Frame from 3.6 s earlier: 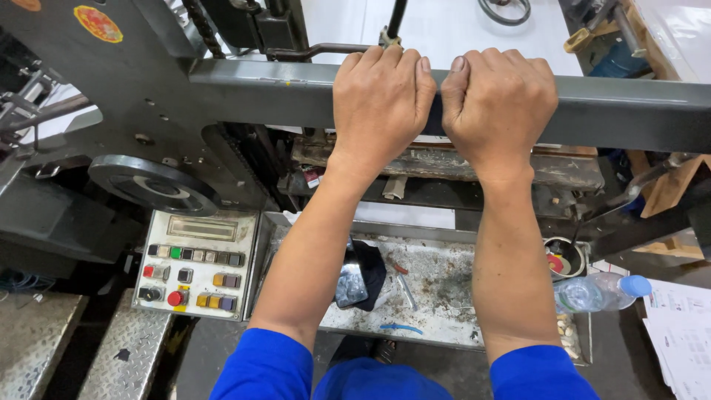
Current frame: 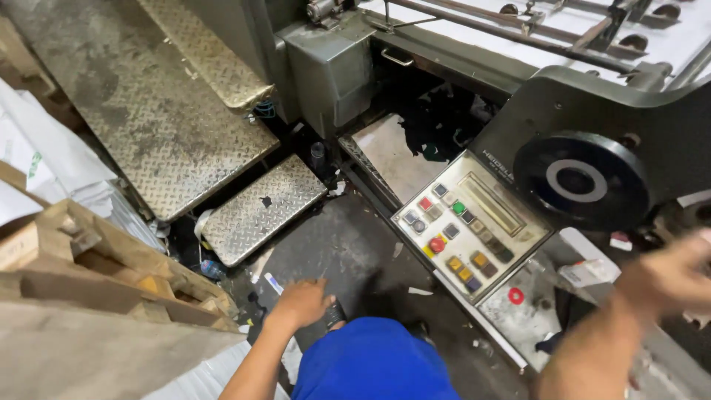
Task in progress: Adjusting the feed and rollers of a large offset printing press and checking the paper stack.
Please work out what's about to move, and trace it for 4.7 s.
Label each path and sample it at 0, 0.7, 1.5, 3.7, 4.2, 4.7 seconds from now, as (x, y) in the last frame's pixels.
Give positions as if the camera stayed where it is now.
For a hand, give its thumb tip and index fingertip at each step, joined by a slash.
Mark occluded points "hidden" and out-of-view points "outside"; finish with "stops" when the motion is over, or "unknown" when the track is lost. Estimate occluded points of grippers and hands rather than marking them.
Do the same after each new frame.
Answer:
left hand: (331, 301)/(321, 285) (295, 233)/(286, 223) (365, 52)/(366, 35) (379, 30)/(384, 4) stops
right hand: (673, 228)/(709, 216) (526, 56)/(551, 20) (553, 14)/outside unknown

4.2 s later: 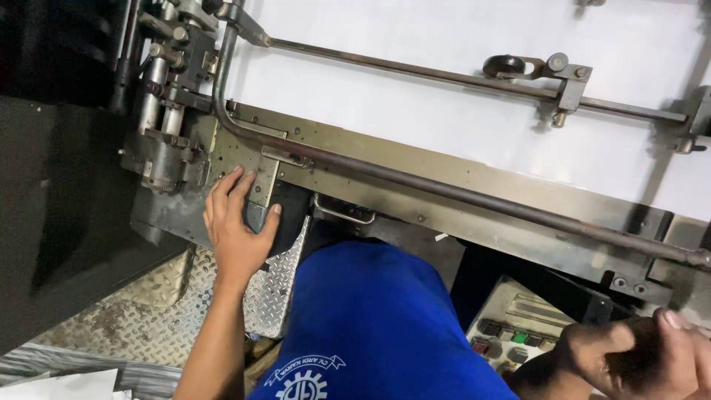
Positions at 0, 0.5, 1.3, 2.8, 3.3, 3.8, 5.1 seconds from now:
left hand: (275, 208)/(252, 175) (272, 210)/(246, 177) (272, 214)/(247, 181) (263, 243)/(237, 211) (263, 240)/(239, 208) (260, 221)/(236, 186) (263, 211)/(240, 177)
right hand: (632, 324)/(676, 319) (630, 300)/(661, 288) (628, 325)/(666, 316) unknown

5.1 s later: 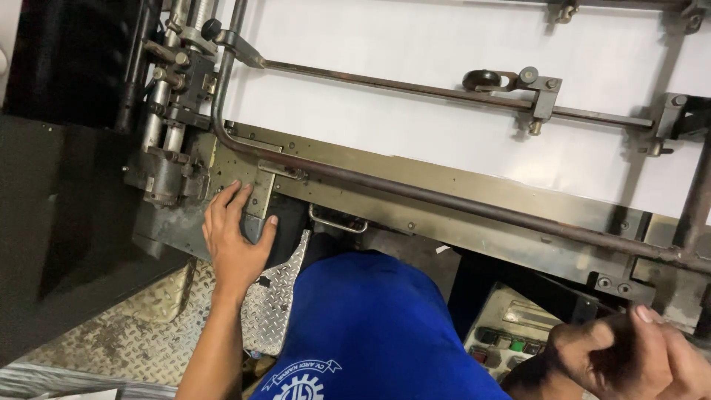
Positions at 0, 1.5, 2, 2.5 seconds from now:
left hand: (273, 220)/(250, 187) (278, 232)/(254, 200) (277, 235)/(254, 203) (274, 228)/(249, 197)

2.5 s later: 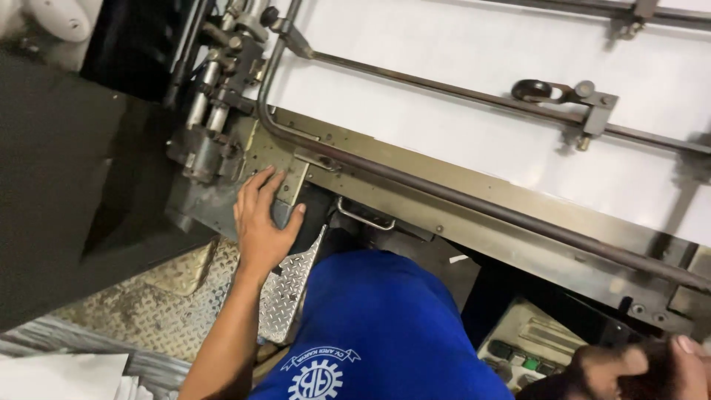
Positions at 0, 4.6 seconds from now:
right hand: (640, 357)/(682, 346) (630, 319)/(650, 316)

